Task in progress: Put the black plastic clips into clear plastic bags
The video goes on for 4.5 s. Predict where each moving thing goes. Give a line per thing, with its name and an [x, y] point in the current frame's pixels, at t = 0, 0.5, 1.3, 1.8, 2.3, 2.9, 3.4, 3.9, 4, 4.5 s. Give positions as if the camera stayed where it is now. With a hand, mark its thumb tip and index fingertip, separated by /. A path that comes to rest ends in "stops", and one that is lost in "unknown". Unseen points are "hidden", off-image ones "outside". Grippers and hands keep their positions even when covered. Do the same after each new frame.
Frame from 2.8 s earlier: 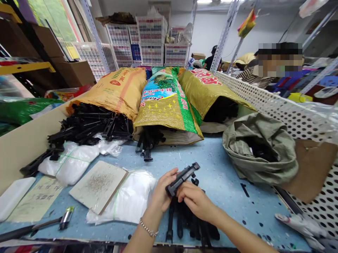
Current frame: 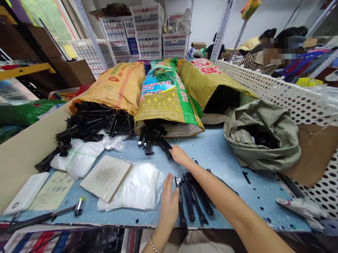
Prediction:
black plastic clip: [165, 147] [173, 189] [177, 198] [170, 197] [169, 193] [149, 183] [156, 183] [157, 189] [157, 190] [154, 190]
black plastic clip: [206, 197] [207, 192] [209, 187] [216, 186] stops
left hand: [178, 186]/[172, 175] [180, 189]/[168, 170] [178, 187]/[172, 181] [156, 192]/[153, 187] [155, 189]/[156, 193] [152, 189]/[151, 185] [148, 187]/[149, 189] [155, 202]/[150, 185] [154, 206]/[151, 189] [147, 197]/[150, 199]
right hand: [169, 151]/[170, 152] [179, 169]/[181, 175] [214, 183]/[217, 174] [178, 218]/[175, 204] [179, 203]/[175, 197] [162, 191]/[159, 192] [164, 192]/[163, 192] [166, 198]/[164, 198] [167, 199]/[164, 199] [165, 199]/[161, 197]

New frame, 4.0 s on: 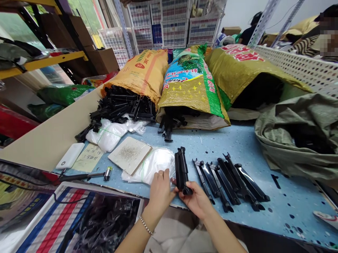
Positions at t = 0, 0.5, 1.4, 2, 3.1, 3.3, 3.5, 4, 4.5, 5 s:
black plastic clip: [182, 170] [181, 168] [176, 165] [189, 193] [146, 214] [111, 233] hidden hidden hidden hidden
black plastic clip: [206, 179] [206, 179] [206, 179] [206, 179] [206, 179] [206, 179] [199, 182] [196, 181] [186, 176] [180, 174]
clear plastic bag: [161, 165] [161, 166] [160, 169] [166, 167] [147, 205] [111, 232] hidden hidden hidden hidden
left hand: [170, 187]/[169, 172] [165, 178]/[168, 181] [158, 176]/[163, 178] [165, 185]/[166, 165] [147, 243]/[156, 225] [106, 245]/[118, 232] [141, 203]/[146, 198] [158, 169]/[157, 172] [159, 168]/[158, 173] [160, 168]/[160, 171]
right hand: [185, 183]/[182, 183] [185, 182]/[180, 180] [181, 178]/[177, 178] [199, 200]/[184, 206] [192, 206]/[185, 192] [209, 184]/[205, 174] [209, 185]/[204, 173] [209, 186]/[207, 175] [194, 184]/[191, 176] [187, 183]/[183, 176]

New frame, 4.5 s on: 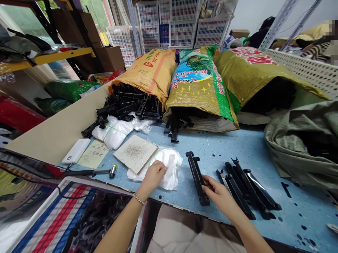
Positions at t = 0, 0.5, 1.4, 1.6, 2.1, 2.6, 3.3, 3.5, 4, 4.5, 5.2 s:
black plastic clip: [198, 179] [193, 178] [179, 153] [185, 167] [173, 172] [125, 219] hidden hidden hidden hidden hidden
black plastic clip: [234, 195] [234, 195] [234, 195] [234, 195] [234, 195] [234, 197] [209, 176] [177, 168] [187, 168] [187, 167] [188, 192]
clear plastic bag: [168, 167] [169, 168] [166, 170] [166, 169] [172, 169] [124, 217] hidden hidden hidden hidden hidden
left hand: [165, 168]/[164, 174] [166, 168]/[166, 172] [156, 170]/[161, 171] [153, 168]/[161, 160] [174, 203]/[185, 182] [114, 231]/[125, 219] [170, 172]/[164, 175] [171, 174]/[164, 176] [161, 172]/[156, 171] [155, 173]/[163, 170] [163, 179]/[167, 165]
right hand: [202, 186]/[198, 178] [195, 186]/[189, 178] [178, 161]/[177, 160] [185, 178]/[181, 176] [174, 184]/[174, 187] [236, 193]/[233, 188] [208, 187]/[202, 181] [177, 178]/[175, 177] [185, 182]/[184, 180] [187, 177]/[186, 177] [193, 201]/[180, 203]

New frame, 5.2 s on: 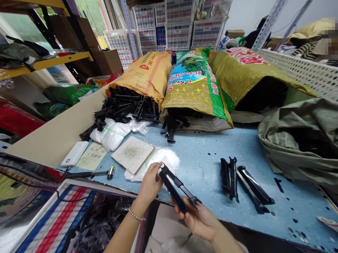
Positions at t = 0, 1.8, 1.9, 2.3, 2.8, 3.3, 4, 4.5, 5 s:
black plastic clip: [229, 178] [232, 185] [222, 181] [178, 165] [187, 177] [182, 174] hidden hidden hidden
black plastic clip: [254, 189] [254, 189] [254, 189] [254, 189] [254, 189] [254, 189] [254, 194] [202, 175] [179, 163]
clear plastic bag: hidden [167, 167] [166, 167] [164, 166] [166, 168] [174, 167] hidden hidden hidden
left hand: [160, 178]/[164, 165] [168, 172]/[165, 176] [168, 173]/[165, 174] [171, 174]/[166, 168] [159, 172]/[163, 163] [171, 194]/[180, 175] [141, 196]/[145, 190] [172, 168]/[172, 171] [166, 167]/[162, 165]
right hand: [188, 199]/[176, 201] [226, 166]/[218, 169] unknown

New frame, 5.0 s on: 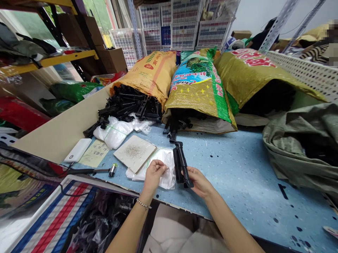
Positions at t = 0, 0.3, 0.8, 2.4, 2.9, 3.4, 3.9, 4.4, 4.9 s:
black plastic clip: hidden hidden hidden [172, 127] [181, 168] [199, 175] [218, 181] [233, 199] [233, 199]
black plastic clip: hidden hidden hidden hidden hidden hidden [183, 121] [187, 151] [204, 171]
left hand: [167, 168]/[163, 166] [170, 169]/[166, 166] [173, 171]/[167, 165] unknown
right hand: [182, 174]/[178, 172] [180, 176]/[175, 173] [183, 178]/[178, 174] [171, 136]/[175, 135] [190, 176]/[187, 171] [203, 185]/[202, 189] [186, 130]/[186, 129] [199, 154]/[198, 152] [203, 157]/[198, 155]

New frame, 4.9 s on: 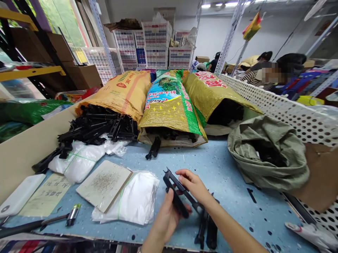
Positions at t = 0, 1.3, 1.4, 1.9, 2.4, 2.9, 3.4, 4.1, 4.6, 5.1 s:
black plastic clip: [181, 193] [179, 228] [176, 224] [169, 224] [176, 231] [168, 228] [165, 202] [185, 217] stops
black plastic clip: [154, 148] [154, 148] [154, 148] [154, 148] [154, 148] [154, 148] [154, 148] [157, 153] [167, 211] [163, 217]
left hand: [174, 189]/[180, 187] [188, 215]/[179, 195] [186, 215]/[177, 194] [177, 204]/[183, 215] [185, 217]/[176, 200] [177, 209]/[175, 204] [167, 186]/[171, 193] [160, 180]/[158, 174] [173, 190]/[164, 179] [171, 192]/[165, 180]
right hand: [178, 178]/[174, 175] [185, 194]/[183, 198] [184, 188]/[182, 200] [185, 204]/[189, 198] [182, 190]/[184, 208] [180, 202]/[181, 196] [178, 234]/[177, 222] [161, 159]/[160, 154] [173, 185]/[174, 181] [173, 189]/[174, 189]

